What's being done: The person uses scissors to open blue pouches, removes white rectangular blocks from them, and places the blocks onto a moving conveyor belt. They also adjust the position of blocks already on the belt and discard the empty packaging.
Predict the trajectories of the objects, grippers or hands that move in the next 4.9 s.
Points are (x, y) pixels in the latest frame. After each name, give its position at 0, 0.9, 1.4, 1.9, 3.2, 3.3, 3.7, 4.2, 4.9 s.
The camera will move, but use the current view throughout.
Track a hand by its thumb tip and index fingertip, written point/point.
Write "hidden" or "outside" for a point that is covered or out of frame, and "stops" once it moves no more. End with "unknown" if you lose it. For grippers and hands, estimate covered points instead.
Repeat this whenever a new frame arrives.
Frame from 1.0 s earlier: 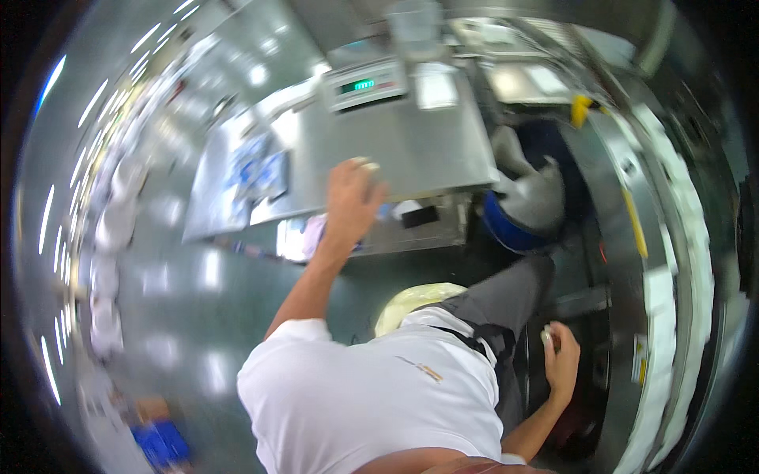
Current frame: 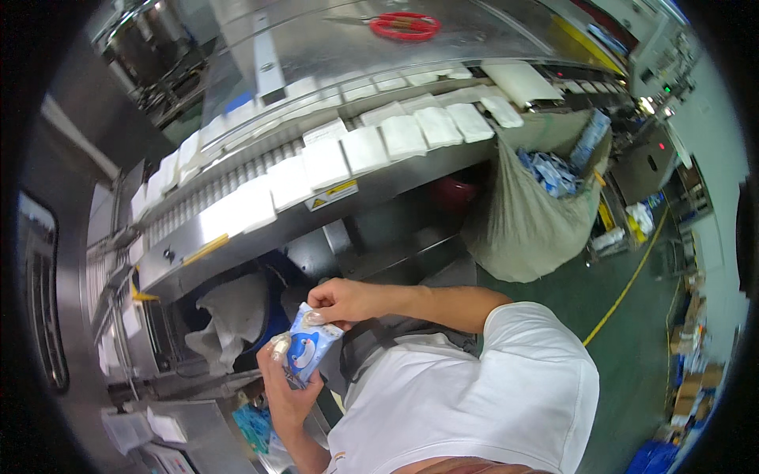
blue dolphin-print pouch: (307, 345) (309, 324) (304, 318) (240, 291) (328, 310) (330, 302) (338, 311) (302, 331) (308, 311)
red-handled scissors: (397, 25) (397, 25) (403, 21) (410, 278) (351, 23) (385, 31) stops
left hand: (314, 373)/(287, 343) (340, 335)/(316, 321) (341, 330)/(321, 314) (314, 286)/(294, 276) (352, 333)/(336, 310) (348, 333)/(336, 310) (314, 336)/(327, 304) (319, 286)/(324, 283) (330, 287)/(320, 280)
right hand: (310, 322)/(318, 323) (390, 62)/(392, 54) (404, 22)/(414, 13) (420, 295)/(409, 273) (355, 38)/(347, 20) (358, 207)/(331, 169) (380, 319)/(374, 312) (367, 304)/(352, 299) (356, 307)/(342, 282)

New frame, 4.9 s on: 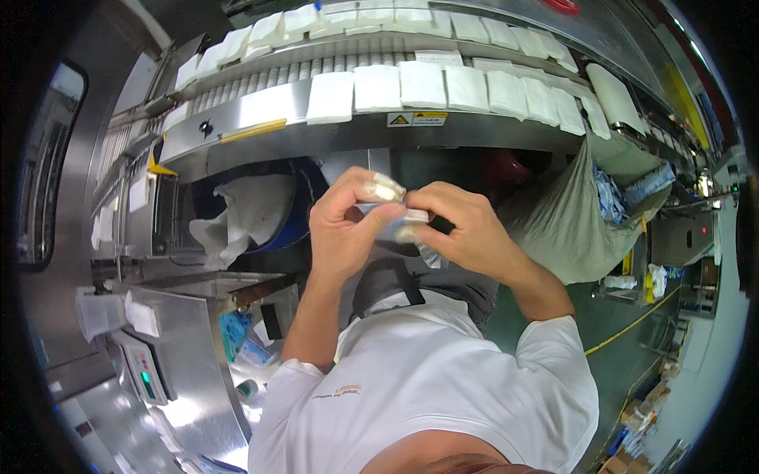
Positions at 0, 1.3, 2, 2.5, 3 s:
blue dolphin-print pouch: (391, 225) (383, 281) (474, 234) (597, 179) hidden
white rectangular block: (415, 216) (532, 54) hidden hidden hidden
left hand: (399, 208)/(390, 196) (410, 232)/(399, 200) (480, 202)/(473, 177) (327, 261)/(318, 244) (219, 443)/(221, 464)
right hand: (415, 238)/(410, 207) (536, 37)/(538, 39) (485, 261)/(486, 243) (603, 182)/(608, 179) (445, 178)/(436, 165)

